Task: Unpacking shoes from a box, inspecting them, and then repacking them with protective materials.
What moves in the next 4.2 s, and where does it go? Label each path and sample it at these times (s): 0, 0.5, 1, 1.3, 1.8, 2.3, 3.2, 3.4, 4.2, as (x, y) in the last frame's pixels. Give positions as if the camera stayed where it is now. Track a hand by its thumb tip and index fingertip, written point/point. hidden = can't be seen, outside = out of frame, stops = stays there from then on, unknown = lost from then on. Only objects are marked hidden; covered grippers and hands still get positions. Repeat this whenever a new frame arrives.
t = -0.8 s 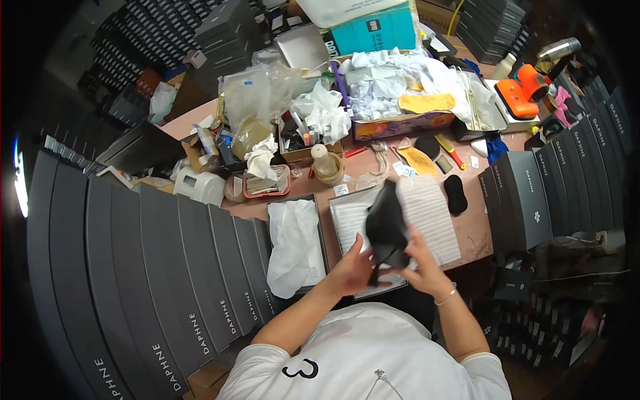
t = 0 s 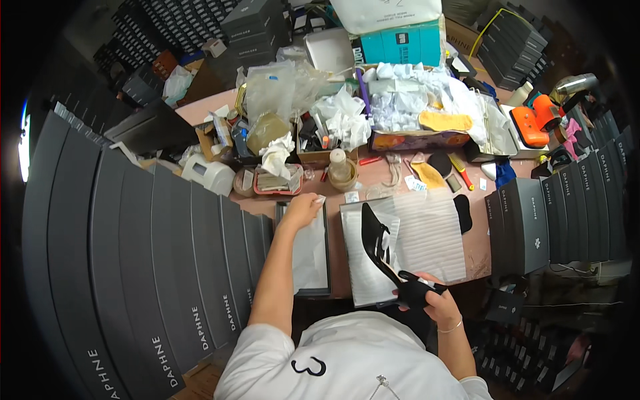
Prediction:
black high-heeled shoe: (392, 262) (371, 266) (383, 277) (366, 292) (363, 266) (372, 257) (353, 197) (334, 230) hidden
white translucent shoe bag: (309, 245) (312, 223) (307, 224) (314, 226) (306, 216) (314, 222) (369, 245) (331, 245) (369, 235)
left hand: (323, 204)/(318, 203) (319, 255)/(308, 246) (323, 243)/(317, 230) (317, 238)/(313, 226) (322, 238)/(321, 227) (341, 233)/(339, 226) (333, 263)/(327, 241) (304, 266)/(294, 235) (390, 245)/(375, 247)
right hand: (431, 293)/(411, 272) (414, 266)/(387, 269) (431, 281)/(403, 281) (414, 292)/(387, 291) (414, 258)/(384, 259) (406, 262)/(393, 261) (340, 288)/(339, 266) (371, 306)/(364, 284) (396, 296)/(400, 299)

